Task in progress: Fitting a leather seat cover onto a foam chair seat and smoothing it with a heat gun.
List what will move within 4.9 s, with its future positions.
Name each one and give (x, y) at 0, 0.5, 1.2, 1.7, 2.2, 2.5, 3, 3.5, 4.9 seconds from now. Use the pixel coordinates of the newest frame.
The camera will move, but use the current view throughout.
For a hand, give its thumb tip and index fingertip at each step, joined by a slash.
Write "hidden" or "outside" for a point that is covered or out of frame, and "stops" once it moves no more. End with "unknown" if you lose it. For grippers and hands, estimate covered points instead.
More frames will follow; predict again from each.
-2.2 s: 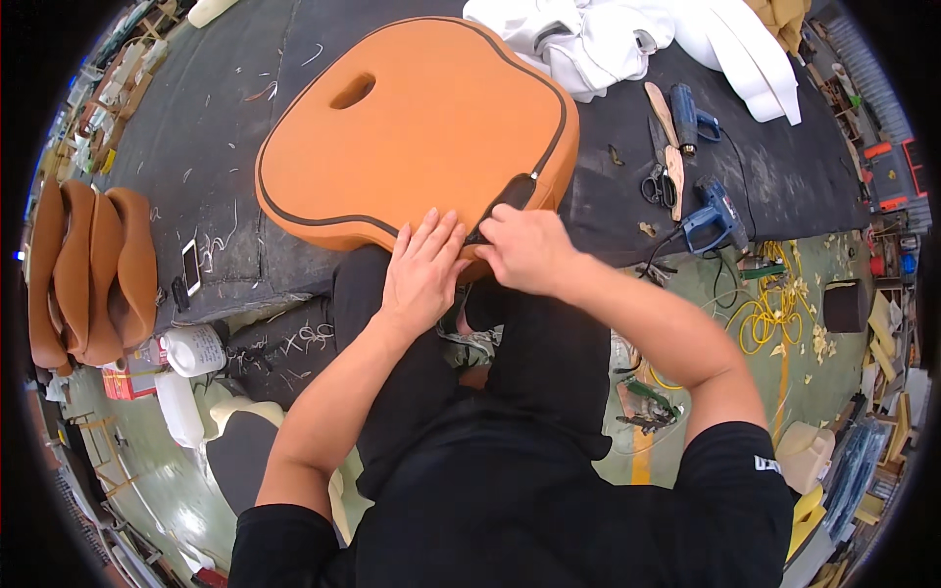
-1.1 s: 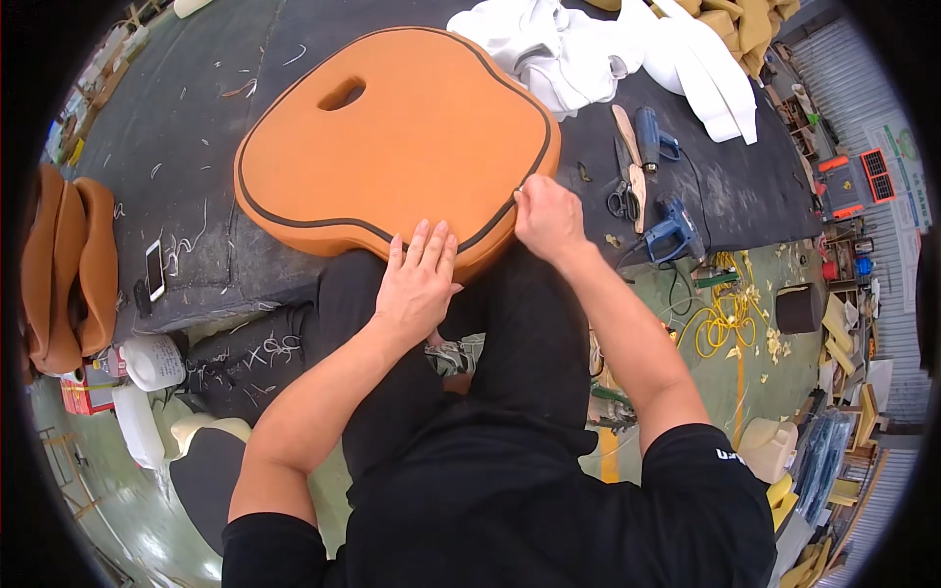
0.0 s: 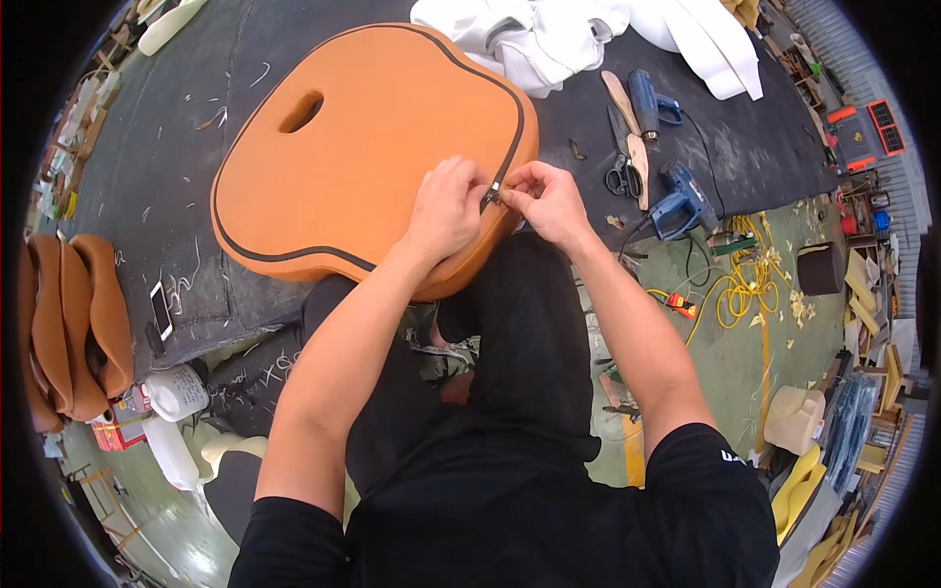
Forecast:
orange leather seat cushion: (378, 156) (384, 156) (386, 154) (377, 157) (371, 158) (377, 153) (371, 160) (356, 166) (358, 170)
left hand: (488, 194)/(487, 188) (482, 197)/(481, 199) (464, 215)/(467, 192) (479, 258)/(473, 213) (481, 262)/(474, 211) (439, 240)/(422, 197) (289, 231)/(269, 213) (294, 229)/(286, 200) (220, 255)/(245, 229)
right hand: (503, 192)/(508, 188) (499, 191)/(508, 190) (495, 199)/(495, 187) (486, 203)/(496, 199) (522, 153)/(531, 155) (512, 157)/(516, 153) (450, 197)/(450, 162) (379, 266)/(371, 213) (440, 23)/(444, 44)

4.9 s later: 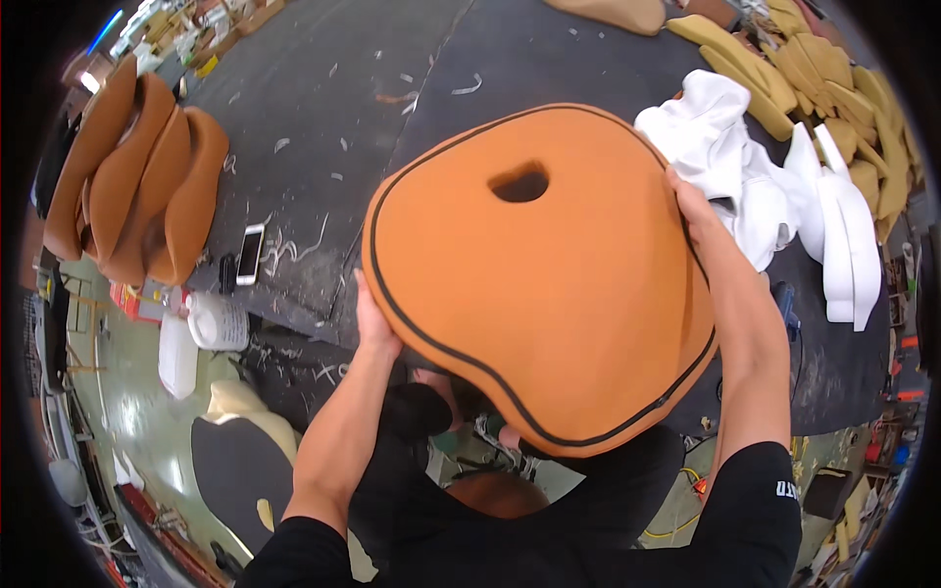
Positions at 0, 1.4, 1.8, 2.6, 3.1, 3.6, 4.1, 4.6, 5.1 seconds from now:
orange leather seat cushion: (538, 276) (560, 281) (557, 296) (552, 305) (552, 297) (561, 308) (557, 300) stops
left hand: (354, 270)/(391, 256) (328, 276)/(330, 258) (427, 363)/(425, 367) (462, 378)/(450, 373) (460, 376)/(461, 374) (457, 376)/(446, 373) (460, 370)/(449, 370) (458, 370)/(448, 372) (560, 488)/(567, 490)
right hand: (672, 166)/(660, 183) (729, 368)/(723, 353) (669, 392)/(687, 386) (648, 381)/(688, 372) (648, 379)/(689, 372) (561, 430)/(599, 378) (571, 431)/(590, 377) (566, 431)/(586, 379) (458, 509)/(458, 489)

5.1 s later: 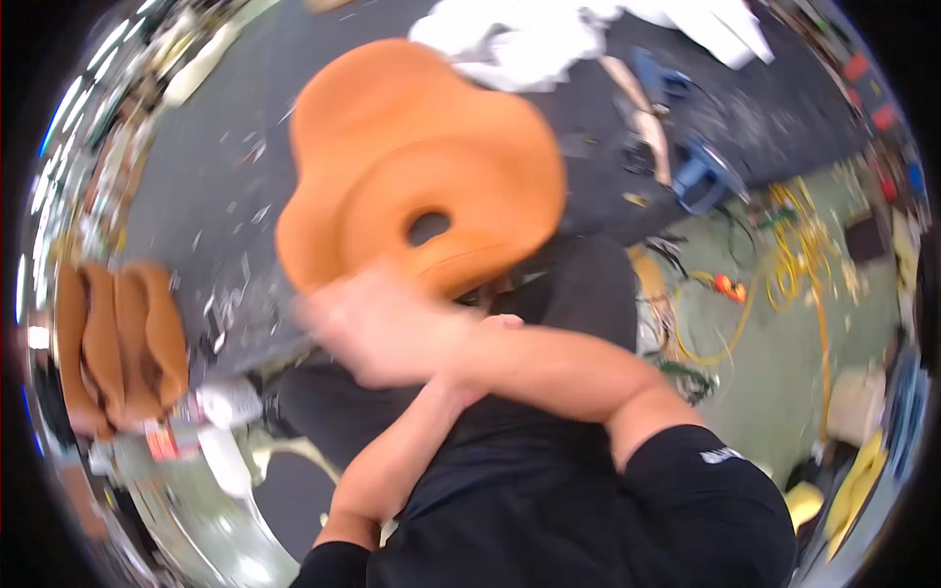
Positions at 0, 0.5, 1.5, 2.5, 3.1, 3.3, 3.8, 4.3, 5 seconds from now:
orange leather seat cushion: (416, 173) (416, 173) (416, 173) (416, 173) (416, 173) (416, 173) (411, 191) stops
blue heat gun with loop handle: (707, 173) (707, 173) (707, 173) (707, 173) (719, 177) (724, 171) (699, 165) (539, 203) (446, 277)
left hand: (498, 321)/(516, 325) (222, 489)/(188, 434) (489, 572)/(522, 532) (351, 324)/(354, 329) (323, 364)/(305, 361) (324, 361)/(308, 359) (373, 312)/(382, 305) (397, 291)/(403, 288) (418, 311)/(421, 295)
right hand: (358, 352)/(342, 328) (290, 481)/(264, 458) (326, 473)/(289, 447) (624, 164)/(634, 152) (693, 176)/(699, 188) (711, 176)/(716, 186) (721, 199)/(718, 174) (548, 272)/(537, 215) (459, 327)/(457, 287)

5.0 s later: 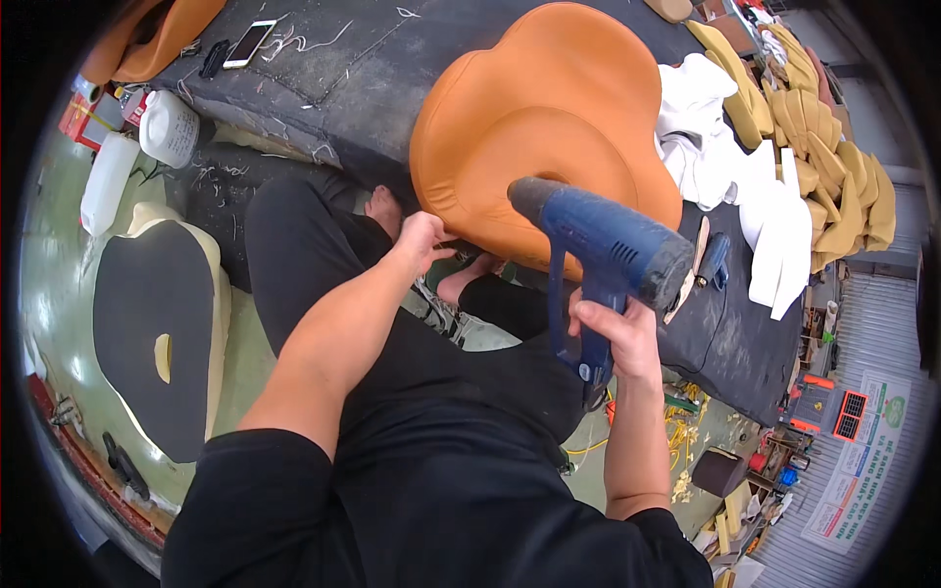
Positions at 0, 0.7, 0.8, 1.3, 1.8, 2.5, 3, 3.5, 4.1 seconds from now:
orange leather seat cushion: (547, 147) (532, 122) (526, 120) (462, 195) (439, 194) (446, 189) stops
blue heat gun with loop handle: (603, 265) (607, 238) (624, 236) (587, 226) (498, 196) (490, 220) (484, 221) (499, 204) (499, 204)
left hand: (443, 225)/(452, 214) (449, 162)/(447, 178) (446, 158)/(442, 174) (353, 252)/(379, 252) (291, 232)/(289, 212) (262, 157)/(288, 128) (261, 162)/(304, 132) (259, 189)/(292, 154) unknown
right hand: (582, 308)/(586, 272) (589, 295)/(589, 253) (609, 298)/(609, 247) (587, 329)/(575, 252) (498, 283)/(491, 229) (501, 304)/(494, 240) (506, 298)/(497, 240) (505, 301)/(496, 242) (523, 296)/(517, 240)

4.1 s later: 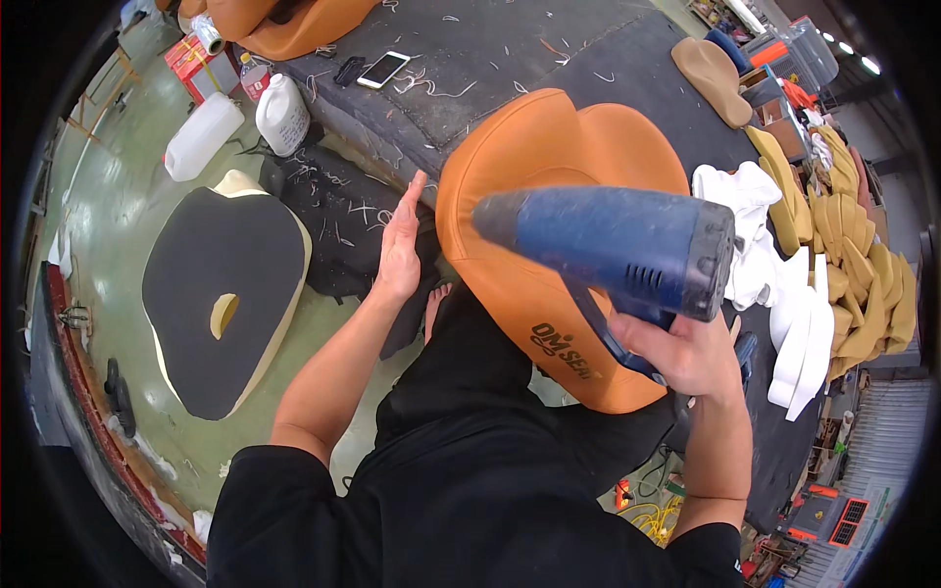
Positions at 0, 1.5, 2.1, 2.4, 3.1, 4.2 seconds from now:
orange leather seat cushion: (566, 247) (566, 247) (566, 247) (566, 247) (566, 247) (594, 226)
blue heat gun with loop handle: (615, 257) (641, 260) (626, 255) (636, 257) (629, 259) (793, 298)
right hand: (618, 319)/(621, 282) (638, 329)/(642, 278) (627, 318)/(625, 269) (640, 318)/(638, 273) (627, 315)/(630, 274) (785, 336)/(789, 311)

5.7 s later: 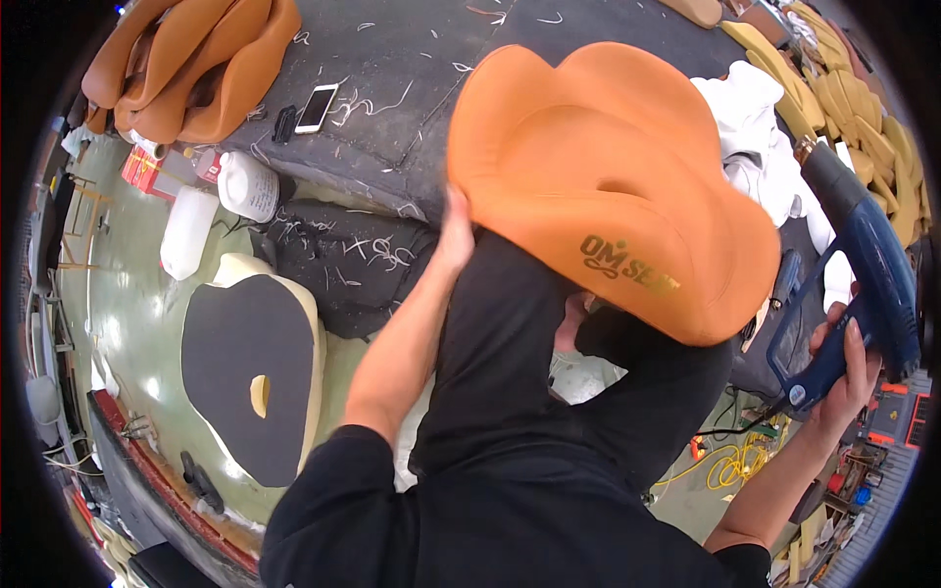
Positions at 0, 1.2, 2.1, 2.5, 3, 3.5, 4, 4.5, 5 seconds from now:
orange leather seat cushion: (610, 191) (578, 205) (513, 234) stops
blue heat gun with loop handle: (860, 272) (650, 213) (537, 218) (527, 212) (536, 226) (534, 238) (530, 223) (534, 209) (568, 189)
left hand: (481, 187)/(453, 156) (505, 219)/(449, 210) (382, 272)/(392, 251) (358, 287)/(371, 273) (346, 284)/(365, 269) (340, 277)/(360, 262) (341, 277)/(360, 259) (344, 259)/(361, 241) (342, 252)/(357, 233)
right hand: (846, 328)/(853, 292) (660, 269)/(658, 221) (555, 289)/(547, 241) (543, 285)/(539, 237) (551, 295)/(546, 246) (554, 305)/(547, 255) (552, 295)/(540, 240) (555, 284)/(542, 234) (566, 262)/(566, 213)

